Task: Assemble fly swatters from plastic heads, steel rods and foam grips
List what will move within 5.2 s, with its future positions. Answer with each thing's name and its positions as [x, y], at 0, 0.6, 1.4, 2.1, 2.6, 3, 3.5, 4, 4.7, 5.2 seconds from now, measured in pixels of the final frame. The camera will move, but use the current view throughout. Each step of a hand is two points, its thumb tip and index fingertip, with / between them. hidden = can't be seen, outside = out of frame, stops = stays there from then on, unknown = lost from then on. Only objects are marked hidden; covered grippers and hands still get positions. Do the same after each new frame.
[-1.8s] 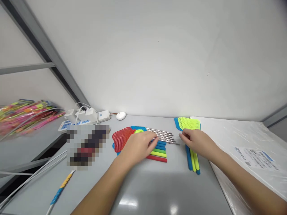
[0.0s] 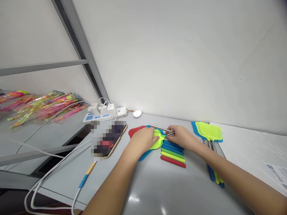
telescopic steel rod: [163, 130] [161, 130] [177, 154] [205, 168] [200, 163] [197, 161] [195, 156] [195, 157] [187, 171] [191, 152]
blue swatter head: [145, 155] [145, 155] [147, 155] [190, 139] [184, 138] [164, 152] stops
red foam grip: [173, 161] [173, 161] [173, 161] [173, 161] [173, 161] [173, 161] [176, 173] [173, 186] [184, 163] [191, 149]
neon yellow swatter head: [156, 140] [155, 140] [158, 143] [155, 152] stops
green swatter head: hidden hidden [164, 148] [163, 167] stops
left hand: [158, 136]/[153, 137] [159, 136]/[153, 138] [166, 135]/[157, 132] [171, 141]/[174, 125] [172, 128]/[171, 127] [159, 140]/[156, 137] [184, 157]/[181, 156] [179, 145]/[176, 146] [173, 142]/[171, 145] [174, 143]/[172, 147]
right hand: [169, 137]/[168, 136] [168, 136]/[169, 138] [184, 144]/[181, 141] [211, 153]/[209, 151] [204, 156]/[204, 150] [204, 157]/[201, 158] [203, 157]/[199, 156] [203, 159]/[199, 158] [198, 171]/[191, 166] [201, 155]/[196, 151]

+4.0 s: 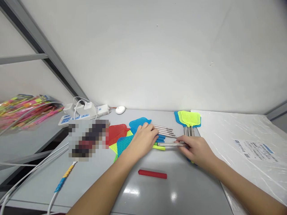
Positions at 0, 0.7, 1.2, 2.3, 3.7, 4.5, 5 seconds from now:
telescopic steel rod: [173, 145] [166, 158] [170, 141] [170, 135] [169, 150] [172, 153] [197, 140]
blue foam grip: hidden hidden hidden [151, 132] [152, 146] [157, 150] [174, 144]
red foam grip: [152, 174] [163, 152] [170, 138] [175, 148] stops
left hand: [159, 135]/[157, 138] [154, 134]/[153, 137] [154, 135]/[153, 139] [149, 125]/[140, 134] [132, 112]/[155, 118] [142, 117]/[161, 126] [177, 149]/[169, 153]
right hand: [180, 146]/[177, 145] [176, 156]/[170, 153] [179, 142]/[176, 139] [182, 138]/[184, 143] [174, 152]/[171, 150] [170, 155]/[167, 152] [191, 141]/[192, 140]

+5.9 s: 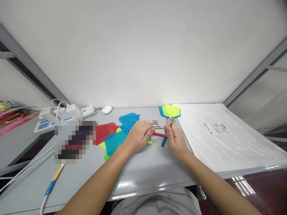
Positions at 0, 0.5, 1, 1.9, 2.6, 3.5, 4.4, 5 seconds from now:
telescopic steel rod: [170, 130] [173, 128] [185, 129] [163, 144] [162, 154] [161, 154] [161, 154] [153, 155]
blue swatter head: [115, 143] [115, 143] [115, 143] [115, 143] [115, 143] [119, 146] [117, 143] [175, 145]
blue foam grip: [165, 141] [166, 141] [166, 135] [147, 150] [146, 156] [145, 156] [145, 157] [127, 166]
left hand: [154, 129]/[155, 133] [153, 127]/[154, 132] [159, 133]/[154, 140] [138, 154]/[136, 161] [139, 161]/[140, 157] [125, 158]/[122, 147] [114, 156]/[114, 160] [153, 136]/[154, 144]
right hand: [167, 128]/[167, 136] [170, 126]/[168, 133] [189, 126]/[180, 128] [168, 139]/[164, 141] [164, 154]/[163, 154] [164, 156]/[161, 154] [163, 155]/[161, 154] [167, 159]/[165, 142]

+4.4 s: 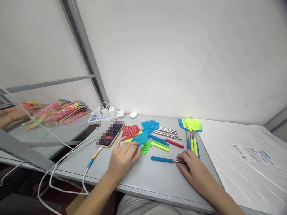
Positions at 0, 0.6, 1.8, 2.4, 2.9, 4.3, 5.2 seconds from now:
telescopic steel rod: [178, 161] [171, 155] [175, 154] [176, 155] [171, 151] [171, 154] [173, 130]
blue swatter head: [140, 139] [194, 155] [208, 147] [211, 149] [202, 142] [203, 148] [195, 111]
blue foam grip: [162, 159] [147, 158] [158, 159] [158, 159] [154, 156] hidden [161, 139]
left hand: [138, 148]/[137, 151] [172, 138]/[172, 146] [165, 160]/[164, 160] [165, 160]/[164, 161] [161, 157]/[161, 157] [163, 160]/[166, 156] [174, 126]/[175, 134]
right hand: [180, 163]/[178, 161] [184, 165]/[183, 150] [204, 148]/[205, 155] [204, 151]/[205, 156] [197, 143]/[198, 153] [186, 147]/[192, 161] [176, 122]/[178, 128]

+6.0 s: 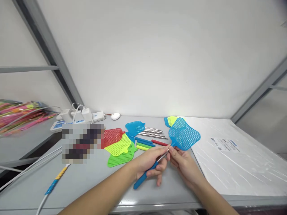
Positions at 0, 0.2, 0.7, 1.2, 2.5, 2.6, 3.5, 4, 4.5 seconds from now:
telescopic steel rod: [162, 157] [162, 160] [176, 149] [174, 149] [181, 139] [177, 137] [162, 166] [157, 162] [162, 158]
blue swatter head: [184, 134] [186, 138] [209, 133] [208, 134] [245, 146] [239, 143] [226, 161] [231, 160] [263, 161]
blue foam grip: [145, 176] [142, 179] [139, 171] hidden [126, 133] [123, 132] [94, 171] [79, 168] [65, 160]
left hand: [168, 146]/[171, 161] [169, 148]/[169, 161] [171, 154]/[163, 164] [166, 155]/[163, 165] [155, 141]/[153, 142] [156, 153]/[156, 149] [153, 159]/[152, 179] [136, 155]/[129, 176] [118, 149]/[111, 171]
right hand: [172, 147]/[170, 155] [169, 149]/[168, 157] [190, 140]/[186, 142] [174, 146]/[170, 151] [203, 134]/[197, 143] [199, 130]/[193, 139] [169, 160]/[163, 163] [195, 154]/[190, 164] [233, 151]/[226, 160]

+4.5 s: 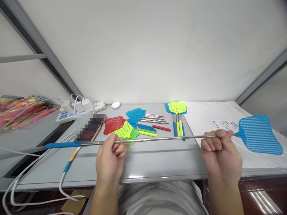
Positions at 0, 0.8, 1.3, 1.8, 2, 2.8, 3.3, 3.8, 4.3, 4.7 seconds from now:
telescopic steel rod: [159, 139] [195, 147] [192, 143] [192, 139] [187, 140] [158, 148] [139, 143] [133, 144] [155, 146] [167, 143]
blue swatter head: [259, 135] hidden hidden hidden hidden [270, 139] [266, 142] [253, 137] outside outside
blue foam grip: [64, 145] [106, 142] [95, 149] [98, 147] [81, 145] [30, 158] [32, 143] [41, 147] [49, 150] [59, 147]
left hand: [117, 134]/[113, 152] [141, 135]/[140, 153] [124, 135]/[124, 153] [121, 135]/[126, 151] [107, 134]/[112, 151] [142, 138]/[144, 156] [115, 132]/[117, 150] [132, 133]/[131, 151] [147, 137]/[146, 155] [132, 134]/[131, 152]
right hand: [230, 130]/[222, 138] [185, 139]/[178, 145] [206, 135]/[201, 144] [213, 132]/[212, 137] [209, 134]/[206, 140] [184, 141]/[177, 147] [192, 138]/[185, 141] [200, 136]/[190, 139] [194, 140]/[187, 144] [205, 136]/[198, 140]

